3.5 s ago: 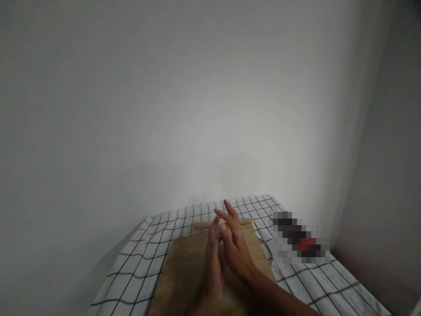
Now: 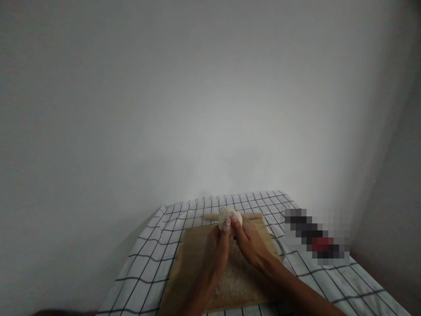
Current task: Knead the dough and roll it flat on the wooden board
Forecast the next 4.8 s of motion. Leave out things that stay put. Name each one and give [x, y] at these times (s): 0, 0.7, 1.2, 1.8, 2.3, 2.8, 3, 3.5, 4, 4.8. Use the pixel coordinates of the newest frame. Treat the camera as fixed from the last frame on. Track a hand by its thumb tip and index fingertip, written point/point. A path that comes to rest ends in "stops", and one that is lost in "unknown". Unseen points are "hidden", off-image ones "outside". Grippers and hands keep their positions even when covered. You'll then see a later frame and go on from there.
white dough ball: [230, 220] [233, 233] [210, 217] [214, 216] [215, 217] [216, 218] stops
left hand: [230, 222]/[238, 231] [227, 220]/[234, 243] [205, 211]/[214, 226] [209, 212]/[217, 229] [211, 211]/[218, 229] unknown
right hand: [235, 218]/[227, 226] [234, 217]/[231, 234] [231, 229]/[231, 247] [230, 244]/[226, 250] [232, 244]/[227, 248] [233, 247]/[225, 249] [233, 247]/[225, 249] [234, 245]/[226, 246] [235, 230]/[236, 228] [239, 210]/[239, 221]

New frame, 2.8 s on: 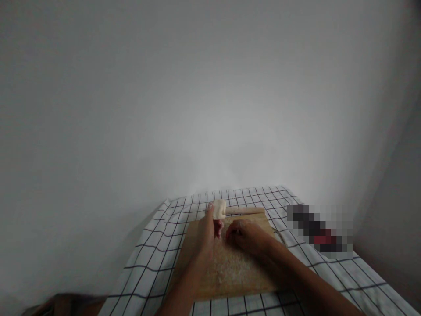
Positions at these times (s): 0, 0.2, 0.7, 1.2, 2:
right hand: [234, 238]/[227, 241] [235, 239]/[227, 241] [235, 237]/[228, 238] [236, 222]/[238, 221] [241, 203]/[241, 214]

